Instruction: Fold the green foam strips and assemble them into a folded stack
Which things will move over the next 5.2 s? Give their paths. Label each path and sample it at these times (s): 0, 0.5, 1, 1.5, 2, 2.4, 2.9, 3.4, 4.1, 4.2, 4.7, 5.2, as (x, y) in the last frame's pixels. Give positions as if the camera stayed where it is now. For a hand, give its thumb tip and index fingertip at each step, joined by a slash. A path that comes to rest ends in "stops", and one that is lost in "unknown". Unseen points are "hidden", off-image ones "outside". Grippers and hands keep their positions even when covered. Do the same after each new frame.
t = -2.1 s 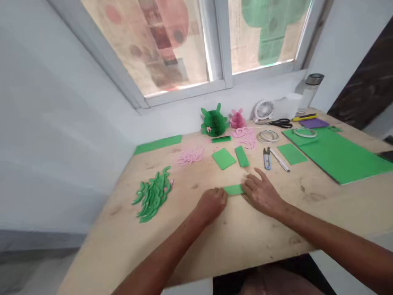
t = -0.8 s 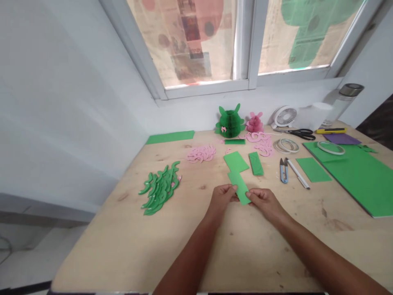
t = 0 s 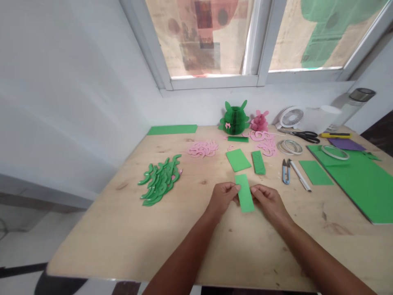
green foam strip: (244, 193) (252, 203) (253, 205) (252, 205) (250, 207) (250, 206) (250, 210) (244, 207) (229, 189) (233, 191) (244, 189) (259, 197)
left hand: (243, 187)/(242, 195) (252, 197)/(248, 207) (253, 198)/(248, 208) (251, 195)/(249, 204) (246, 191)/(245, 196) (243, 189)/(242, 194) (247, 193)/(245, 193) (239, 187)/(235, 189) (220, 175)/(215, 177) (225, 177)/(220, 180) (234, 183)/(229, 180) (255, 206)/(251, 194)
right hand: (251, 189)/(248, 197) (254, 188)/(255, 196) (257, 186)/(259, 197) (255, 187)/(256, 196) (251, 189)/(251, 198) (250, 191)/(251, 200) (247, 195)/(249, 204) (243, 202)/(246, 210) (249, 194)/(244, 190) (242, 200)/(239, 191) (253, 190)/(251, 188) (265, 179)/(263, 174)

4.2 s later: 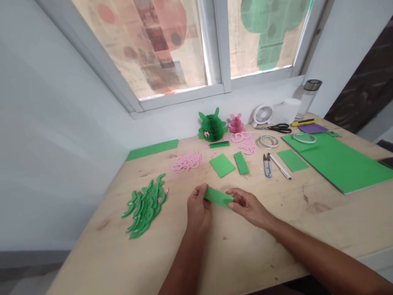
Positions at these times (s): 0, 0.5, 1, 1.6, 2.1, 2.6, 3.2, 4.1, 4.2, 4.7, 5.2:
green foam strip: (219, 197) (229, 192) (243, 197) (207, 181) (204, 179) (200, 176) (198, 179) stops
green foam piece: (222, 166) (222, 166) (222, 166) (222, 166) (222, 166) (222, 166) (223, 164) (223, 165) (222, 165) (222, 166) (227, 185)
left hand: (208, 186)/(205, 189) (218, 189)/(214, 188) (242, 207)/(238, 196) (206, 188)/(200, 178) (201, 187)/(199, 181) (205, 188)/(205, 180) (226, 178)/(225, 175) (223, 175)/(222, 177) (223, 175)/(222, 177) (219, 176)/(222, 171) (228, 197)/(229, 188)
right hand: (229, 204)/(226, 196) (238, 191)/(236, 189) (246, 178)/(245, 173) (246, 181)/(244, 174) (245, 184)/(241, 176) (244, 185)/(239, 178) (243, 187)/(238, 180) (243, 188)/(238, 180) (243, 188)/(238, 180) (245, 186)/(239, 176) (238, 193)/(236, 195)

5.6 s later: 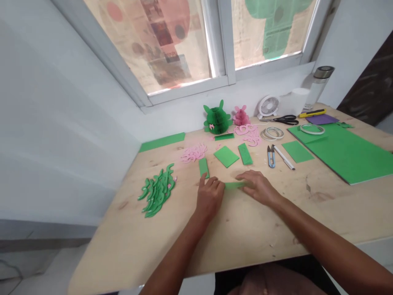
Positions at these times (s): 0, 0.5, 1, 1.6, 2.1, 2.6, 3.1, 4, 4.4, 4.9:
green foam piece: (234, 185) (231, 196) (230, 195) (227, 193) stops
left hand: (221, 187)/(225, 190) (223, 205)/(226, 206) (239, 224)/(241, 206) (242, 226)/(238, 202) (239, 224)/(235, 202) stops
right hand: (240, 186)/(235, 181) (243, 201)/(243, 204) (243, 196)/(246, 201) (243, 199)/(236, 192) stops

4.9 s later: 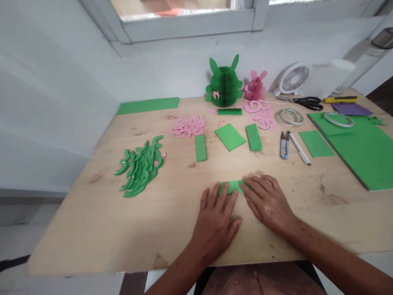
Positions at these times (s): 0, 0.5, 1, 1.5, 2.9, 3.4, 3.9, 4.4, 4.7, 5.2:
right hand: (248, 196)/(240, 188) (246, 208)/(237, 195) stops

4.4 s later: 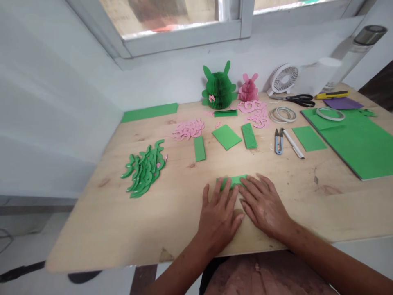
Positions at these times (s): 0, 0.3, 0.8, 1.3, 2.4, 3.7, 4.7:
left hand: (243, 215)/(239, 190) (243, 213)/(236, 191) (223, 215)/(218, 192) (231, 216)/(231, 193) (232, 215)/(230, 195) (233, 220)/(232, 196) (239, 216)/(237, 193)
right hand: (244, 202)/(237, 189) (244, 202)/(237, 190) (244, 202)/(237, 190) (242, 204)/(235, 190) (253, 201)/(242, 189) (242, 209)/(237, 192) (243, 209)/(237, 190)

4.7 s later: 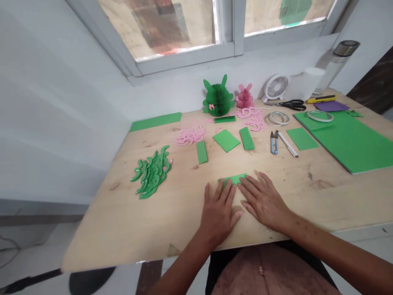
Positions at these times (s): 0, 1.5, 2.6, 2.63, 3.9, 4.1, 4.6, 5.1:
green foam piece: (233, 179) (237, 181) (233, 182) (234, 181) (227, 170) (228, 172) (227, 169) (201, 152)
left hand: (240, 211)/(237, 189) (234, 206)/(229, 184) (223, 204)/(223, 187) (223, 202)/(224, 187) (229, 162)/(232, 163) (221, 157)/(227, 159) (227, 162)/(228, 166) (197, 148)/(192, 141)
right hand: (243, 203)/(237, 187) (257, 198)/(249, 187) (255, 198)/(248, 187) (254, 197)/(247, 186) (234, 174)/(237, 184) (234, 176)/(238, 186) stops

